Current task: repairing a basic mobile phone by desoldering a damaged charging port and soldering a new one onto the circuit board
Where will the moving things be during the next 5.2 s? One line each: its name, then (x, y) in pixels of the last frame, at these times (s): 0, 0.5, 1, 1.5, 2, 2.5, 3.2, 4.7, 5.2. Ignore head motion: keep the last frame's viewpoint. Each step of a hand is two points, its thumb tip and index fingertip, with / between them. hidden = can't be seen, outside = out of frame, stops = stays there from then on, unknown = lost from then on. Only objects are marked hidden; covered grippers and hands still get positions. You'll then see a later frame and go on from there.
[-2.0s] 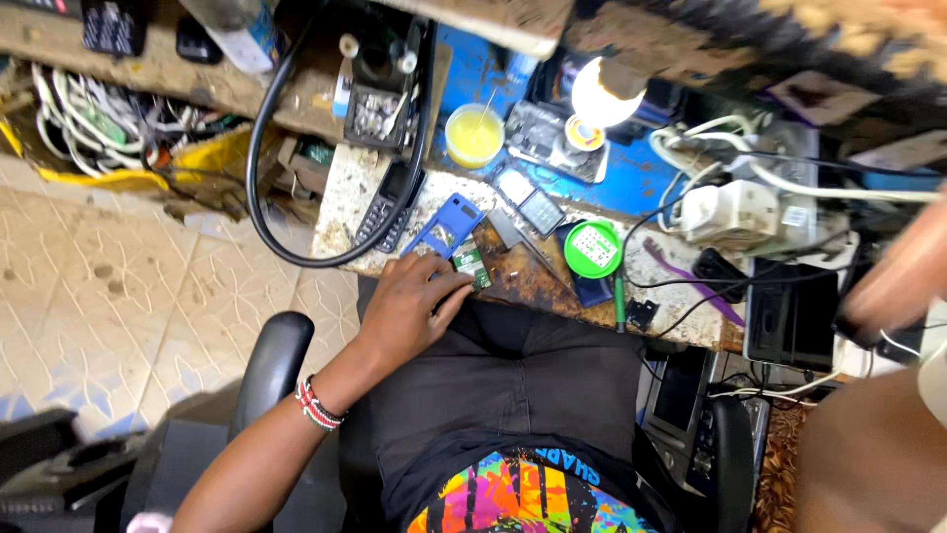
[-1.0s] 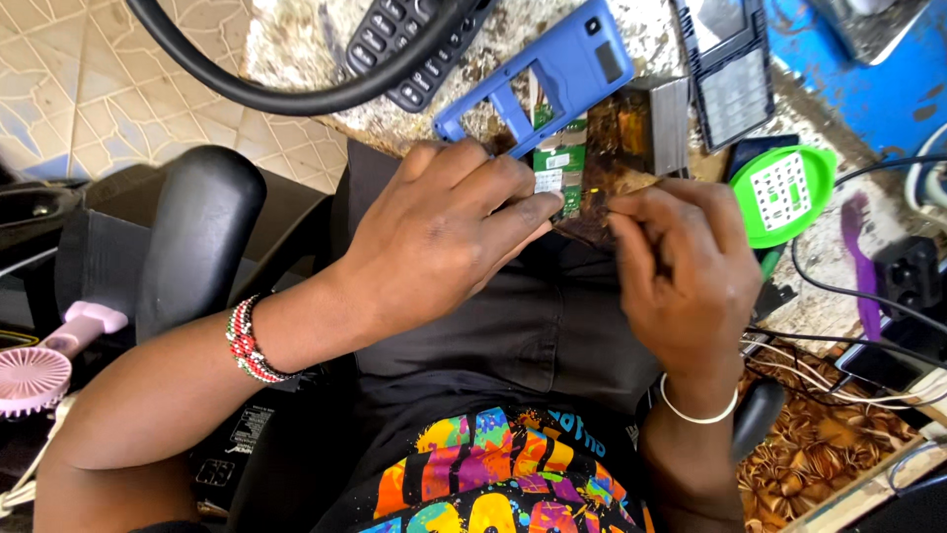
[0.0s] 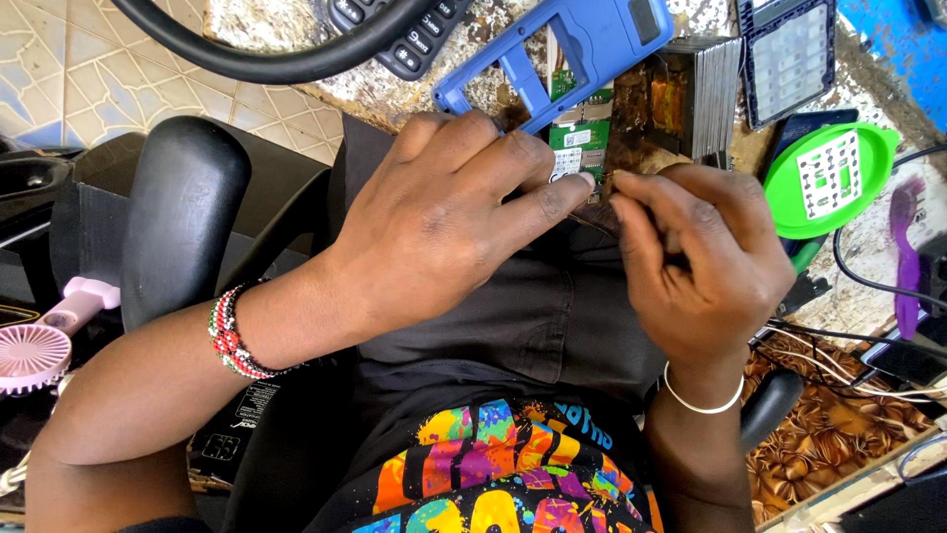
left hand: (547, 194)/(576, 179) (545, 198)/(582, 185) (547, 201)/(585, 183) (547, 199)/(583, 185) (550, 199)/(585, 181) (550, 199)/(588, 179) (554, 194)/(593, 168) (558, 173)/(573, 180) (557, 176)/(577, 174)

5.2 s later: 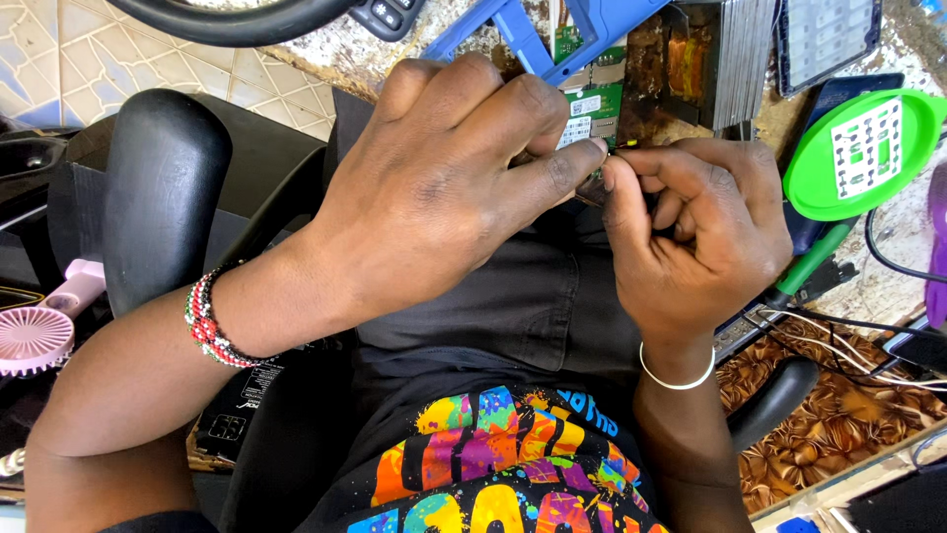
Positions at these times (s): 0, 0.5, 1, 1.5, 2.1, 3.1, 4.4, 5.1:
left hand: (559, 150)/(583, 147) (563, 154)/(583, 148) (571, 167)/(581, 142) (553, 170)/(573, 147) (552, 154)/(566, 146) (561, 144)/(553, 146) (556, 142)/(554, 145) (555, 168)/(585, 157)
right hand: (622, 144)/(633, 153) (627, 151)/(634, 155) (636, 152)/(643, 148) (632, 159)/(638, 149) (613, 163)/(621, 152) (615, 156)/(628, 146) (613, 159)/(628, 148) (637, 168)/(636, 155)

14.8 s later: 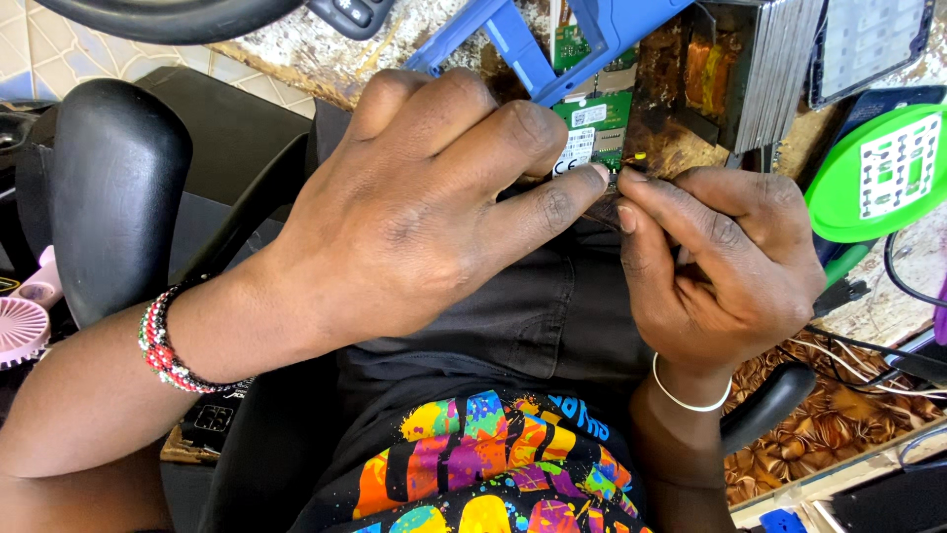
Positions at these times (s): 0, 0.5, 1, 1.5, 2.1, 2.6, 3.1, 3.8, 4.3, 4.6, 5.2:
left hand: (558, 179)/(582, 171) (559, 176)/(584, 165) (561, 175)/(578, 162) (565, 170)/(571, 166) (566, 170)/(579, 167) (567, 178)/(565, 176) (560, 175)/(572, 171) (563, 177)/(567, 171) (566, 170)/(563, 162) (566, 179)/(565, 166) (565, 174)/(578, 169)
right hand: (633, 188)/(635, 170) (635, 189)/(637, 169) (625, 168)/(643, 156) (624, 160)/(639, 154) (624, 167)/(633, 159) (624, 165)/(635, 159) (621, 168)/(638, 158) (625, 165)/(645, 158) (633, 162)/(645, 161) (622, 168)/(638, 168) (622, 163)/(638, 168)

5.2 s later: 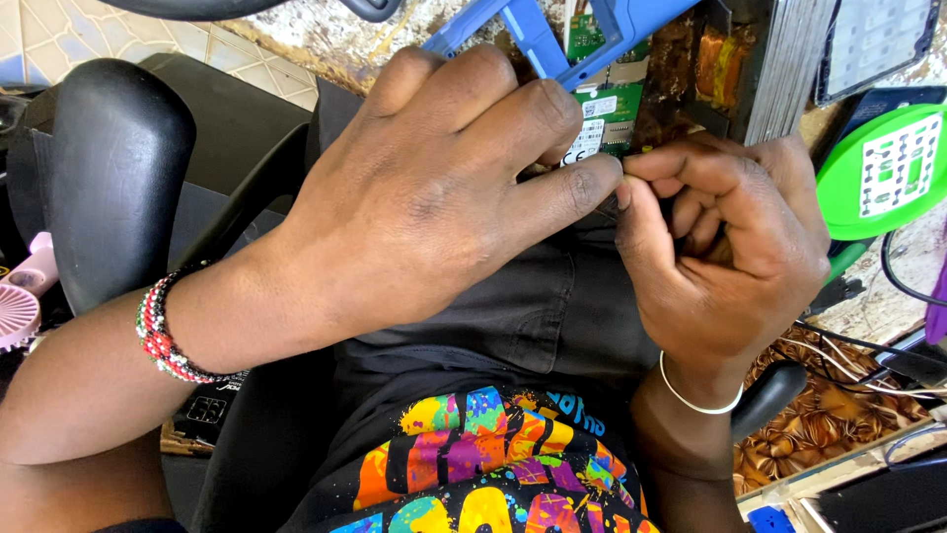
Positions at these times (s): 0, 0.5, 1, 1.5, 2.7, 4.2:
right hand: (631, 155)/(647, 161) (639, 156)/(650, 157) (636, 157)/(649, 155) (637, 156)/(647, 159) (639, 141)/(669, 161) (639, 138)/(663, 154)

